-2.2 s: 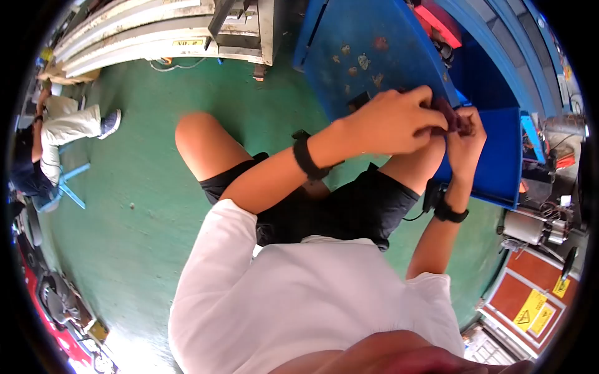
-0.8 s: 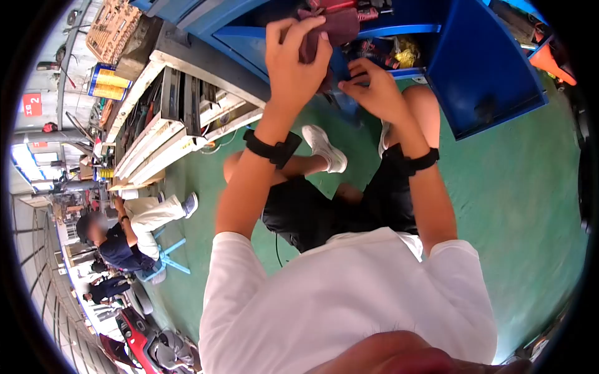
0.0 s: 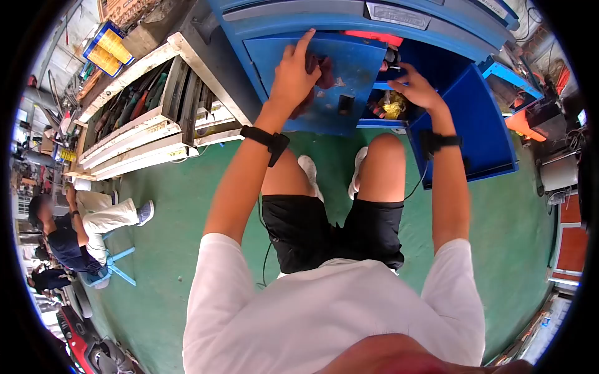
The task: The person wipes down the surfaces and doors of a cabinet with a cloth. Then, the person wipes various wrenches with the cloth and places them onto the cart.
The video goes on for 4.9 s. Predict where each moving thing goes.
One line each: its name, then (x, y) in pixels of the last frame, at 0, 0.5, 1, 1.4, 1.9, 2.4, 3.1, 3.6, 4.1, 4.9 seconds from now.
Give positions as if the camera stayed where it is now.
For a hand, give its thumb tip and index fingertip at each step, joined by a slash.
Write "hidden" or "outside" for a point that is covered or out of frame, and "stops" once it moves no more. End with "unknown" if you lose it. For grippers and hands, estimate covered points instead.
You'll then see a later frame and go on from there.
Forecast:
maroon cloth: (320, 75) (322, 68) (336, 72) (445, 120) (443, 137) (423, 135) (469, 109) (462, 110) (452, 118) (450, 108)
blue cabinet door with sticker marks: (318, 84) (312, 80) (307, 79) (315, 80) stops
plain blue cabinet door: (473, 126) (460, 130) (444, 117) (444, 94) (449, 89) (448, 102) (442, 108) (440, 108) (433, 101) (429, 98)
left hand: (318, 67)/(312, 33) (320, 61)/(315, 32) (338, 59)/(328, 36) (452, 103)/(452, 90) (442, 120)/(446, 103) (415, 114)/(424, 96) (433, 146)/(435, 133) (425, 137)/(425, 128) (416, 128)/(416, 119) (405, 113)/(406, 104)
right hand: (390, 83)/(394, 71) (504, 156)/(515, 149) (490, 163)/(493, 135) (456, 142)/(467, 127) (425, 161)/(454, 117) (430, 148)/(427, 132) (482, 112)/(476, 91) (455, 94)/(461, 81) (447, 93)/(453, 82) (445, 81)/(452, 71)

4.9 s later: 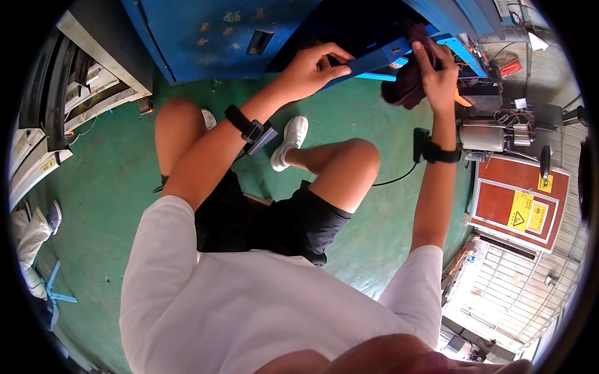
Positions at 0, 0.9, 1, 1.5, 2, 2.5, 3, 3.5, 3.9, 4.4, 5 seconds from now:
maroon cloth: (409, 77) (410, 56) (411, 50) (386, 41) (412, 42) (390, 59) (386, 53) (386, 39) (363, 48) (316, 82) (307, 88)
plain blue cabinet door: (376, 56) (367, 40) (363, 36) (351, 31) (345, 37) (361, 39) (360, 29) (344, 34) (335, 44) (339, 46) (332, 47)
left hand: (349, 72)/(350, 60) (328, 43)/(317, 64) (326, 43)/(320, 71) (320, 49)/(323, 38) (304, 53)/(299, 39) (321, 51)/(305, 33) (306, 44)/(308, 36) (288, 48)/(297, 41) (310, 42)/(311, 40) (288, 41)/(293, 38) (288, 57)/(294, 37)
right hand: (413, 46)/(422, 38) (416, 31)/(414, 25) (416, 30)/(421, 25) (400, 20)/(416, 16) (450, 41)/(460, 40) (411, 54)/(420, 52) (401, 45)/(407, 40) (411, 31)/(418, 28) (378, 33)/(389, 38) (314, 71)/(310, 54) (305, 83)/(302, 53)

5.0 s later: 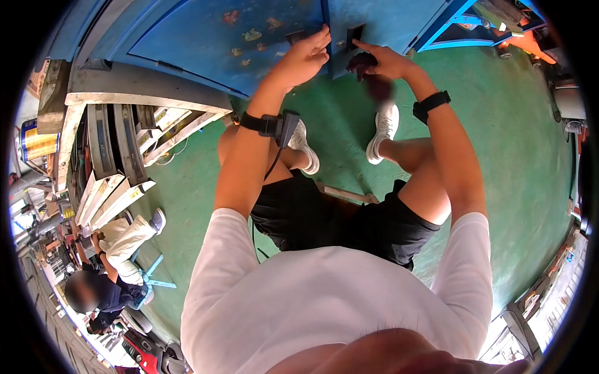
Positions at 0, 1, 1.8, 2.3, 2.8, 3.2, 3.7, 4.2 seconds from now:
maroon cloth: (372, 77) (411, 104) (354, 70) (386, 81) (427, 51) (481, 112) (521, 154) (552, 183)
blue cabinet door with sticker marks: (245, 37) (245, 37) (245, 44) (241, 43) (242, 47) (249, 71) (274, 132) (280, 107)
plain blue cabinet door: (379, 24) (408, 43) (384, 16) (393, 7) (386, 18) (427, 44) (461, 85) (467, 103)
left hand: (329, 53)/(328, 29) (307, 48)/(301, 41) (312, 49)/(305, 50) (309, 57)/(303, 60) (315, 58)/(306, 64) (310, 95)/(300, 93) (298, 134)/(286, 117) (306, 150)/(291, 148)
right hand: (367, 72)/(351, 40) (409, 103)/(394, 80) (349, 49)/(354, 44) (372, 58)/(375, 51) outside (479, 68)/(449, 21) (542, 123)/(530, 89) unknown

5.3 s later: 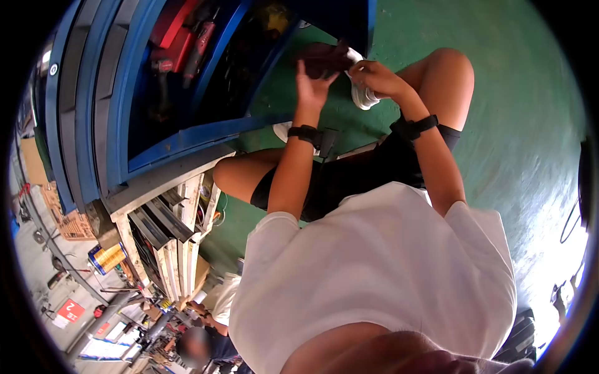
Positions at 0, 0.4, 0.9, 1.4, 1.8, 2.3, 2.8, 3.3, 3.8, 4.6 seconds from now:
maroon cloth: (324, 59) (319, 14) (364, 35) (329, 32) (309, 54) (321, 59) outside (352, 14) (355, 5) (352, 7)
plain blue cabinet door: (344, 17) (344, 17) outside outside outside outside outside outside stops
left hand: (306, 56)/(319, 52) (312, 15)/outside (372, 38)/(345, 29) (341, 29)/(294, 25) (318, 53)/(285, 47) (312, 96)/(268, 65) (293, 34)/(281, 20) (314, 24)/(309, 14) (320, 20)/(317, 11) (316, 22)/(311, 15)
right hand: (353, 71)/(352, 69) outside outside (348, 4)/outside (316, 56)/(326, 32) (336, 63)/(354, 40) (297, 19)/outside (339, 28)/outside (334, 18)/outside (337, 16)/outside

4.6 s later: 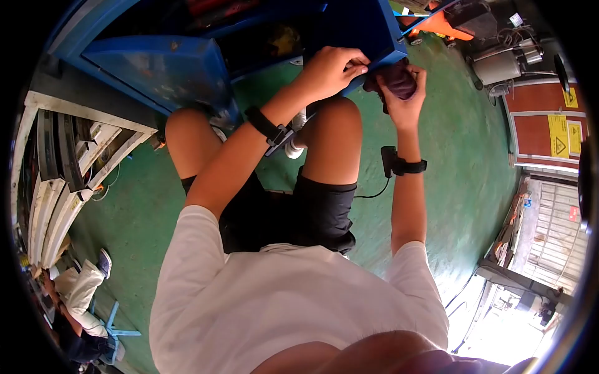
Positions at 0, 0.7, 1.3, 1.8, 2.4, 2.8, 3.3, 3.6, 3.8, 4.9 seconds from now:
maroon cloth: (393, 80) (393, 62) (400, 8) outside outside outside outside outside outside outside
plain blue cabinet door: (363, 34) (352, 29) (335, 17) (321, 17) (316, 14) (320, 16) (322, 16) (321, 16) (318, 17) (315, 16)
left hand: (366, 70)/(365, 63) (351, 67)/(351, 59) (335, 63)/(333, 53) (348, 63)/(353, 32) (347, 46)/(355, 32) (353, 49)/(360, 35) (352, 50)/(359, 35) (354, 51)/(360, 36) stops
right hand: (379, 78)/(403, 69) (371, 51)/(402, 53) (379, 9)/outside outside outside outside outside outside (361, 2)/outside outside

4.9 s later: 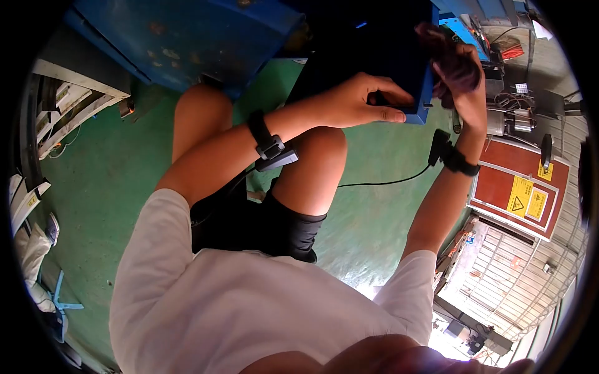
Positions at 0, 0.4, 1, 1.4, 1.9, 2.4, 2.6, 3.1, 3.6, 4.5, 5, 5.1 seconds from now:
maroon cloth: (453, 67) (454, 42) (453, 73) (452, 47) (444, 74) (444, 53) (435, 43) (400, 12) (389, 4) hidden hidden hidden
plain blue cabinet door: (376, 56) (381, 55) (377, 64) (372, 61) (369, 59) (377, 60) (371, 57) (326, 44) outside hidden hidden hidden
left hand: (402, 125)/(412, 105) (395, 121)/(400, 102) (329, 119)/(334, 104) (321, 116)/(318, 96) (320, 115)/(310, 93) (326, 115)/(313, 104) (305, 124)/(294, 112) (165, 18)/outside (168, 25)/(158, 6) unknown
right hand: (436, 62)/(447, 52) (441, 38)/(454, 26) (436, 78)/(449, 63) (436, 44)/(448, 33) (427, 76)/(443, 62) (437, 59)/(444, 43) (431, 53)/(447, 37) (399, 24)/(419, 6) (390, 12)/outside unknown

